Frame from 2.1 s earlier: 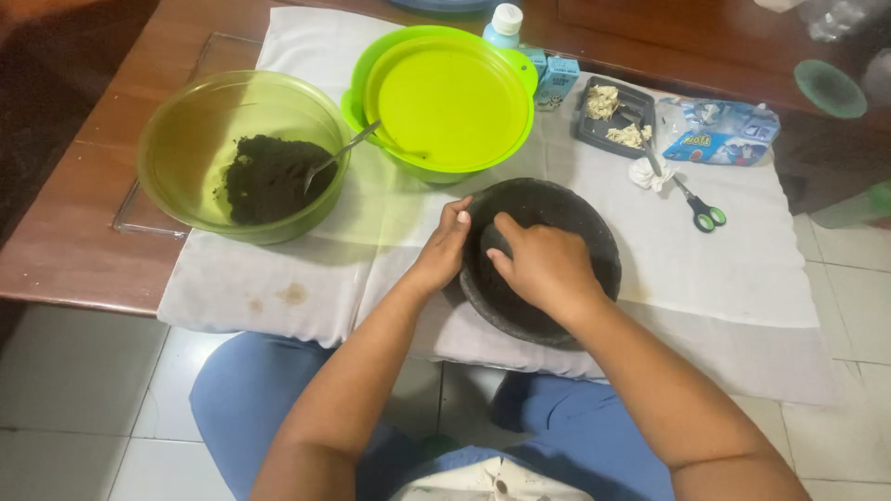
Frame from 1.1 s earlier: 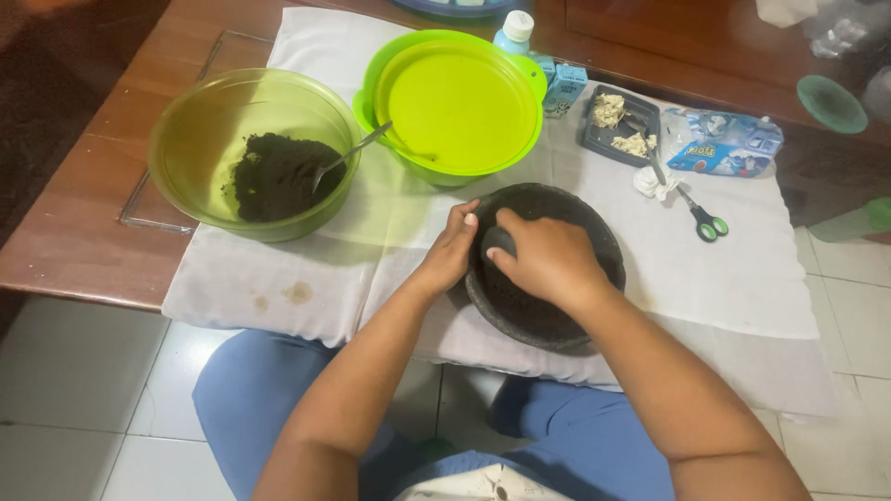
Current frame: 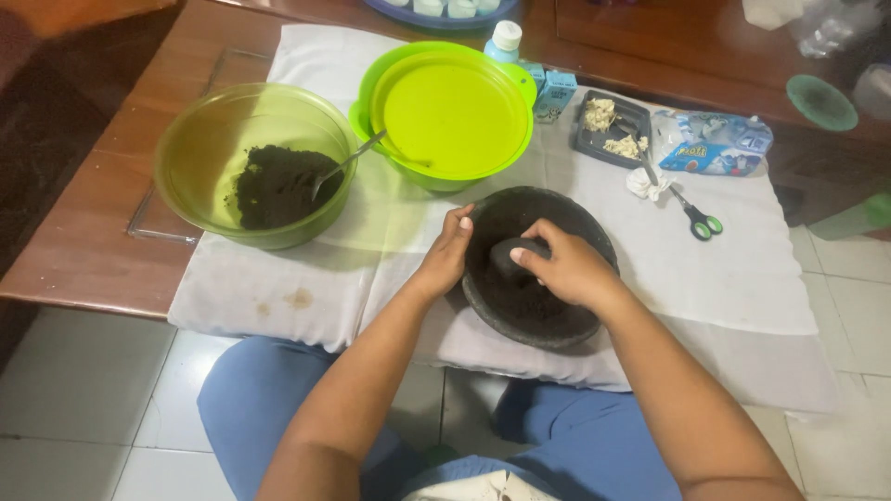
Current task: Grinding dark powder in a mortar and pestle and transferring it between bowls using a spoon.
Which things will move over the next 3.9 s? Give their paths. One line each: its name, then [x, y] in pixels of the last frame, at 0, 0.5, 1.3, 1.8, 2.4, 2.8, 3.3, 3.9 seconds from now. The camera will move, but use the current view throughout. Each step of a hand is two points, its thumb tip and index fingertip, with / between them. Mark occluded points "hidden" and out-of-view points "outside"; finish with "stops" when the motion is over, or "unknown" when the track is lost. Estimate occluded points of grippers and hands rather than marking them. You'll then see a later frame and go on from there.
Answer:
dark stone pestle: [517, 257] [494, 276] [548, 261] [538, 254] [523, 253] [524, 273] [496, 264] [536, 281]
right hand: [523, 260]/[529, 245] [499, 282]/[498, 255] [550, 268]/[562, 249] [538, 262]/[549, 236] [526, 261]/[534, 238] [527, 281]/[533, 259] [498, 267]/[507, 251] [541, 291]/[544, 267]

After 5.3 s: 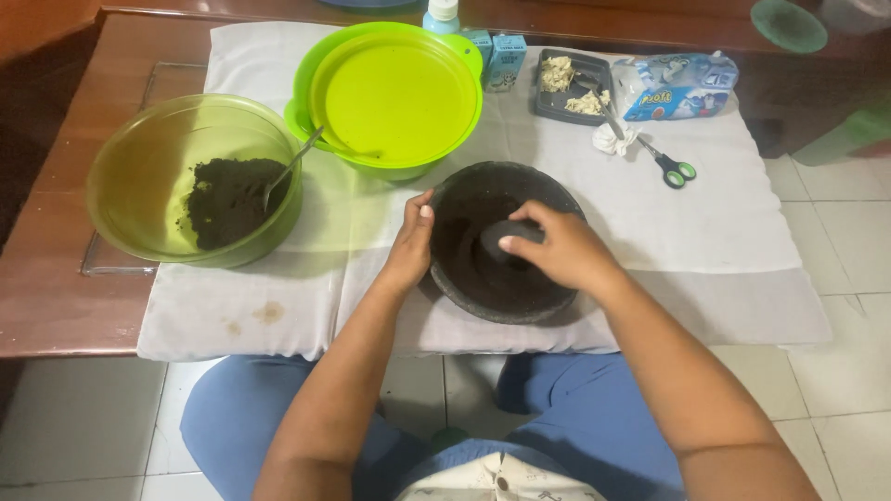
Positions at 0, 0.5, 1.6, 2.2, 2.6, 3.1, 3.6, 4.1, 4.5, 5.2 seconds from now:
dark stone pestle: [508, 239] [515, 267] [498, 239] [533, 254] [526, 254] [500, 267] [546, 219] [512, 239] [519, 243] [482, 249]
right hand: [510, 245]/[514, 220] [516, 289]/[525, 256] [500, 244]/[509, 224] [535, 269]/[535, 237] [529, 263]/[529, 236] [504, 288]/[511, 260] [547, 214]/[552, 206] [517, 246]/[524, 220] [522, 255]/[530, 225] [488, 268]/[499, 239]

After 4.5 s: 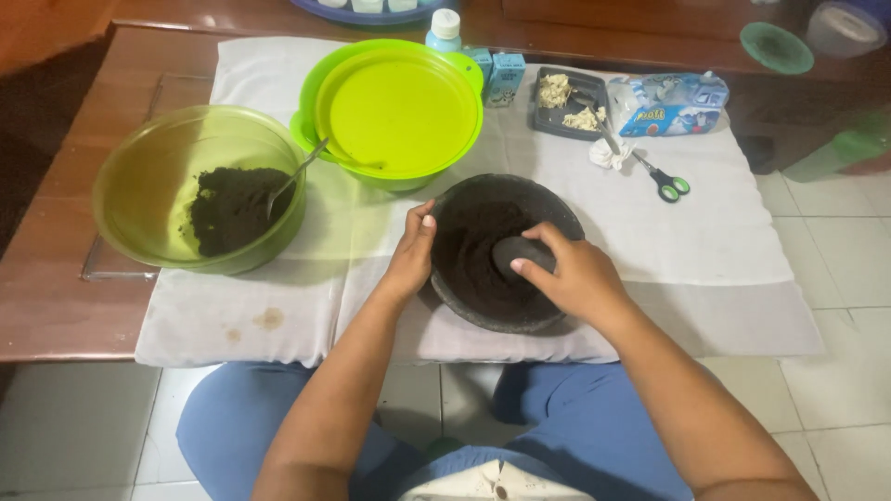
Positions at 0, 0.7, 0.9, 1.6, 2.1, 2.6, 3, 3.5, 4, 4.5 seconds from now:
dark stone pestle: [519, 256] [483, 262] [494, 253] [525, 288] [552, 264] [543, 210] [535, 253] [511, 265] [510, 276] [532, 211]
right hand: [523, 268]/[530, 239] [488, 280]/[500, 252] [495, 259]/[503, 236] [531, 304]/[531, 274] [550, 262]/[557, 250] [544, 206]/[544, 190] [537, 246]/[537, 238] [516, 278]/[524, 251] [514, 289]/[519, 262] [534, 205]/[540, 192]

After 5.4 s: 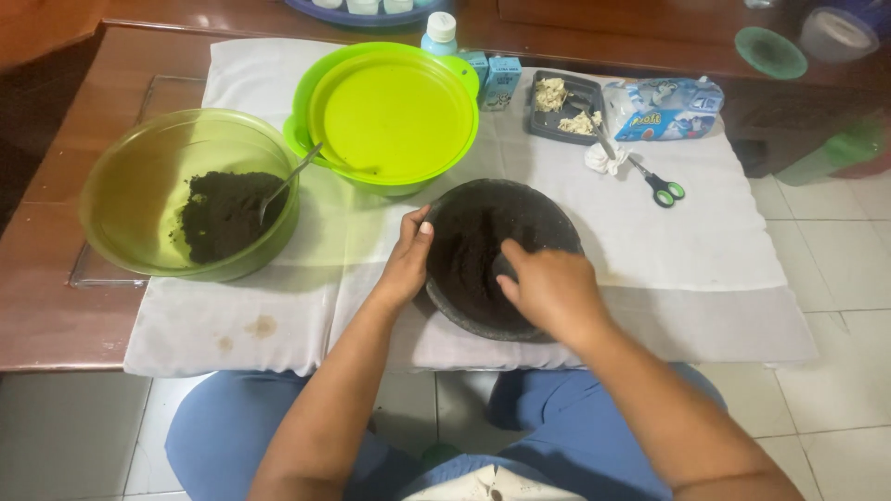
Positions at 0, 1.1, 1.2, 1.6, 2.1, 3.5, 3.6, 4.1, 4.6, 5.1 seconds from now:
dark stone pestle: [505, 269] [510, 266] [503, 271] [515, 233] [509, 285] [516, 265] [508, 275] [491, 213] [506, 267] [502, 245]
right hand: [507, 281]/[513, 252] [513, 279]/[520, 249] [501, 286]/[513, 257] [512, 230]/[521, 216] [513, 301]/[517, 271] [517, 273]/[520, 249] [512, 291]/[517, 259] [485, 206]/[490, 196] [510, 281]/[517, 251] [505, 247]/[511, 226]

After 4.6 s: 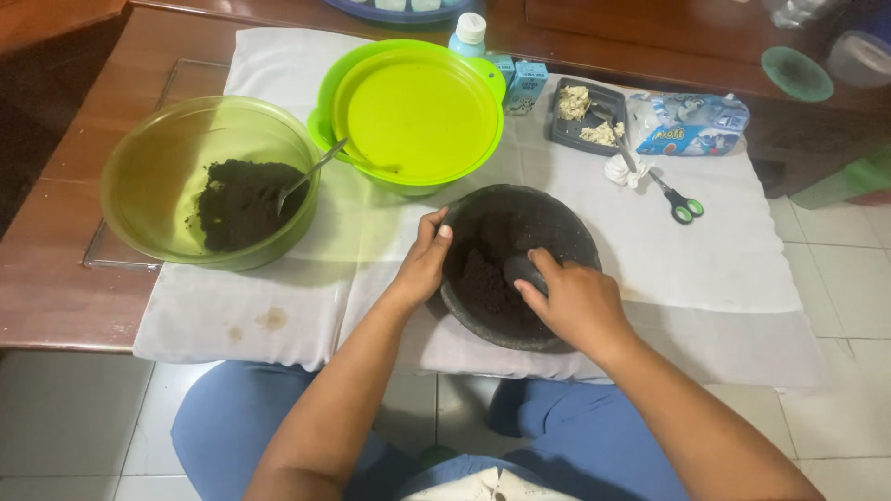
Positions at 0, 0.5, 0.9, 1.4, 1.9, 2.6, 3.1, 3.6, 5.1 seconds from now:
dark stone pestle: [523, 271] [521, 249] [504, 251] [488, 268] [505, 232] [505, 254] [518, 266] [515, 232] [482, 247]
right hand: [527, 286]/[535, 256] [524, 251]/[530, 231] [510, 267]/[520, 243] [495, 284]/[498, 257] [506, 236]/[512, 214] [507, 262]/[506, 239] [518, 274]/[527, 250] [516, 239]/[521, 215] [482, 257]/[486, 233]

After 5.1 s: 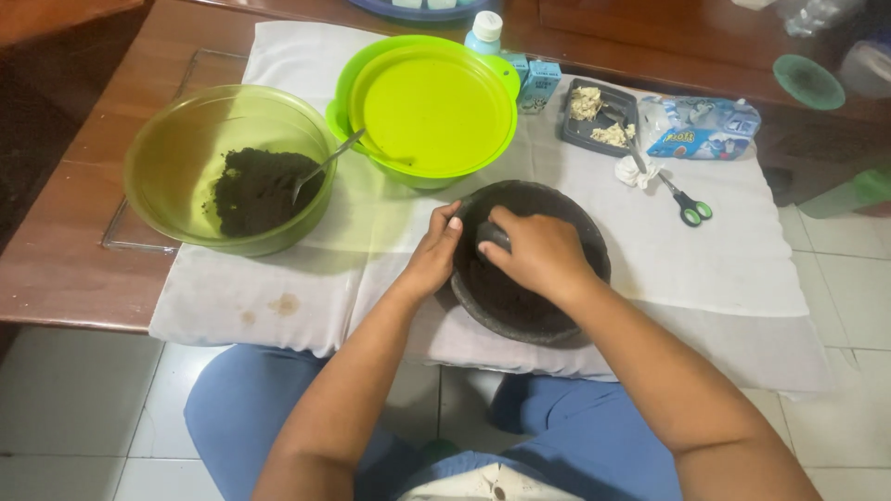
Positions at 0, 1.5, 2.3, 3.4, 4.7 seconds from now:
dark stone pestle: [491, 239] [576, 217] [532, 268] [533, 282] [496, 248]
right hand: [491, 249]/[497, 225] [577, 207]/[583, 204] [531, 285]/[539, 258] [532, 301]/[540, 270] [501, 263]/[507, 235]

